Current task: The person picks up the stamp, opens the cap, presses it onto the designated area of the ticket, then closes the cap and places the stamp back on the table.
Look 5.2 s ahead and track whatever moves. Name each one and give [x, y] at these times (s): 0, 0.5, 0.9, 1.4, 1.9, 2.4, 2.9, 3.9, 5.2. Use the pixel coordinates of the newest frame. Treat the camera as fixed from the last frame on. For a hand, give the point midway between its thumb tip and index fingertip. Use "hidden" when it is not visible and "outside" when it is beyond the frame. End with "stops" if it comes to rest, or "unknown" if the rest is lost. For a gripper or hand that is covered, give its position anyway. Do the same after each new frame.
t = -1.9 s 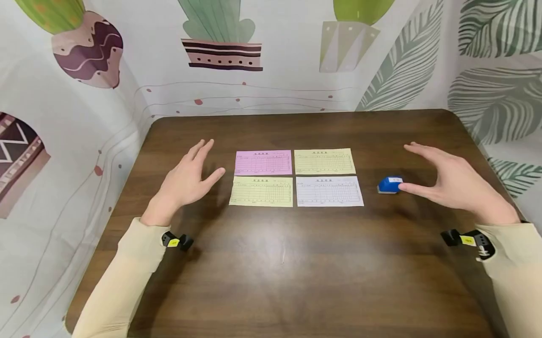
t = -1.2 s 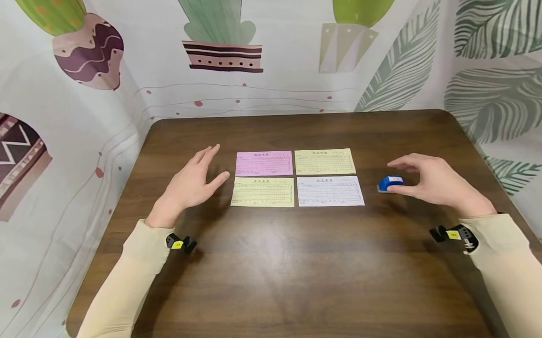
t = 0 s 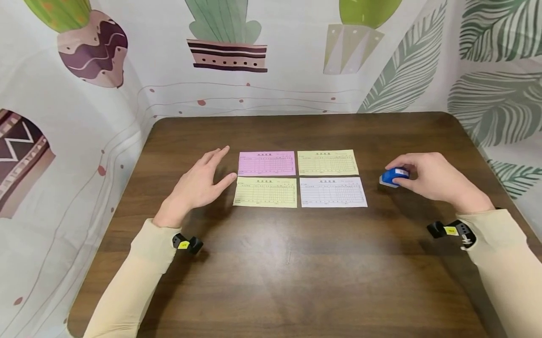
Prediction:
blue stamp: [395, 176] [393, 157] [388, 145] [380, 144] [375, 145] [371, 145] [368, 146] [360, 150] [356, 153]
grey stamp cap: [387, 183] [379, 160] [372, 146] [364, 144] [359, 146] [356, 147] [351, 148] [344, 153] [340, 154]
left hand: [232, 160] [244, 157] [262, 153] [283, 151] [310, 155] [319, 156] [335, 157] [345, 155] [343, 156]
right hand: [394, 177] [395, 157] [392, 144] [384, 143] [378, 144] [375, 144] [370, 145] [363, 150] [359, 152]

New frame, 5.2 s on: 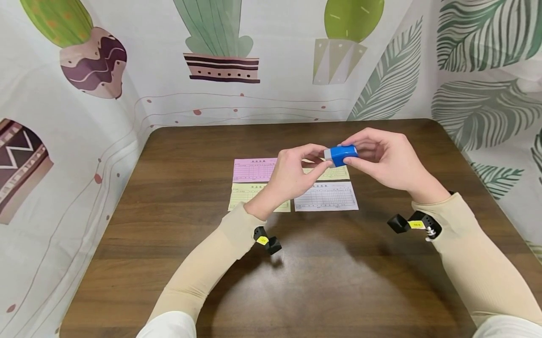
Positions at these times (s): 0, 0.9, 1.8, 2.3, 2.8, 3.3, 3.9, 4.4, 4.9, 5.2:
blue stamp: [343, 155] [358, 147] [370, 143] [373, 143] [375, 144] [376, 145] [378, 144] [380, 144] stops
grey stamp cap: [328, 157] [306, 157] [259, 156] [271, 159] [286, 162] [304, 168] [324, 177] [334, 185] [346, 191] [353, 196]
left hand: [331, 159] [312, 162] [261, 159] [273, 159] [292, 162] [310, 168] [331, 177] [343, 185] [355, 191] [362, 197]
right hand: [346, 154] [361, 146] [376, 141] [379, 143] [381, 143] [383, 143] [384, 142] [385, 142] [389, 142] [392, 141]

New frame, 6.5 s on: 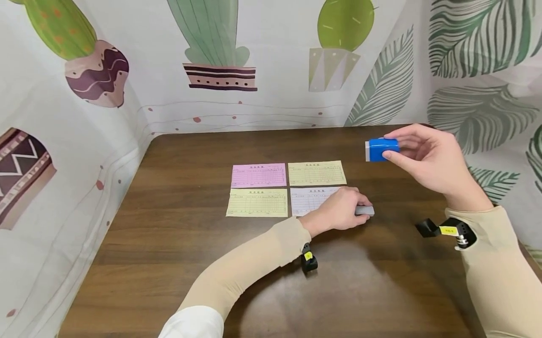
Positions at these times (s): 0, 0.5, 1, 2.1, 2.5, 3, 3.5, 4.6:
grey stamp cap: [364, 210] [371, 216] [374, 219] stops
left hand: [372, 212] [377, 217] [379, 223] [377, 224] [367, 211] [348, 199] [332, 191] [315, 185]

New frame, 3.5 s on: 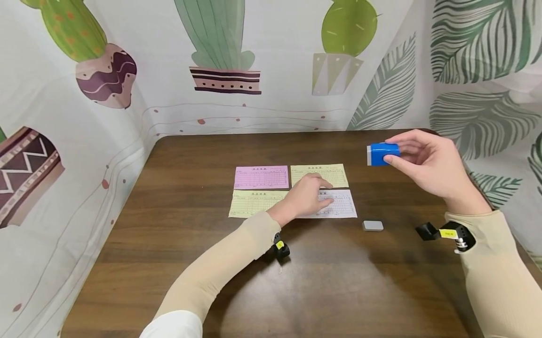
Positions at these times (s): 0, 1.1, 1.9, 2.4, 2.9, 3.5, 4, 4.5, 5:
blue stamp: [384, 154] [381, 156] [380, 156] [378, 156] [375, 154] [372, 155] [369, 155] [365, 156] [360, 157]
left hand: [334, 194] [317, 187] [310, 183] [299, 180] [286, 176] [270, 173] [260, 172] [256, 175] [256, 176]
right hand: [390, 152] [387, 153] [387, 154] [385, 154] [381, 152] [378, 153] [375, 153] [370, 154] [365, 155]

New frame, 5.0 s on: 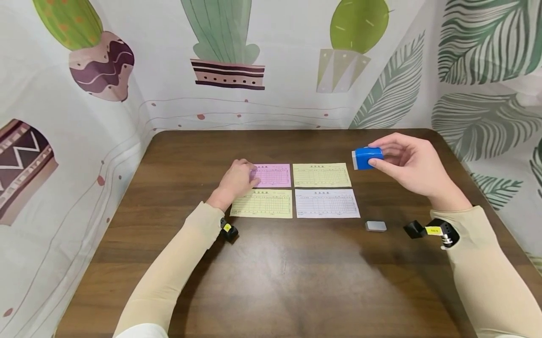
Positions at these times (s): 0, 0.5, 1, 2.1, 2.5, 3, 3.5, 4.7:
blue stamp: [368, 158] [352, 156] [344, 152] [309, 157] [302, 158] [291, 159] [284, 168] [282, 178]
right hand: [373, 156] [356, 154] [341, 150] [307, 156] [300, 157] [289, 158] [281, 168] [279, 177]

